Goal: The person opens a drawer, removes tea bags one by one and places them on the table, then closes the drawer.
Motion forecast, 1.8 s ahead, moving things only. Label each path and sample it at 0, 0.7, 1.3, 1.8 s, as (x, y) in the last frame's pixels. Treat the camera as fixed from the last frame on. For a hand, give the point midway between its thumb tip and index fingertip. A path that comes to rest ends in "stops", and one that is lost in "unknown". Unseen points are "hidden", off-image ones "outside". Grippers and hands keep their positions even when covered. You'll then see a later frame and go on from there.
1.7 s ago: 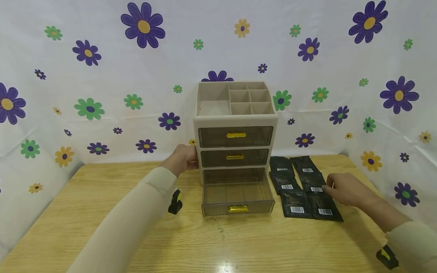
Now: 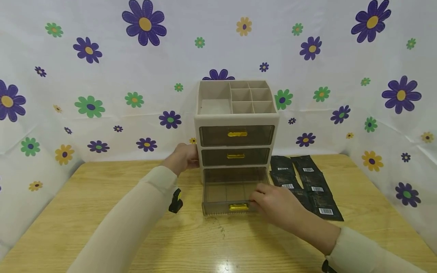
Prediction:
translucent drawer with gold handle: (238, 198) (237, 193) (234, 184) (234, 178)
right hand: (241, 199) (242, 192) (238, 181) (238, 173)

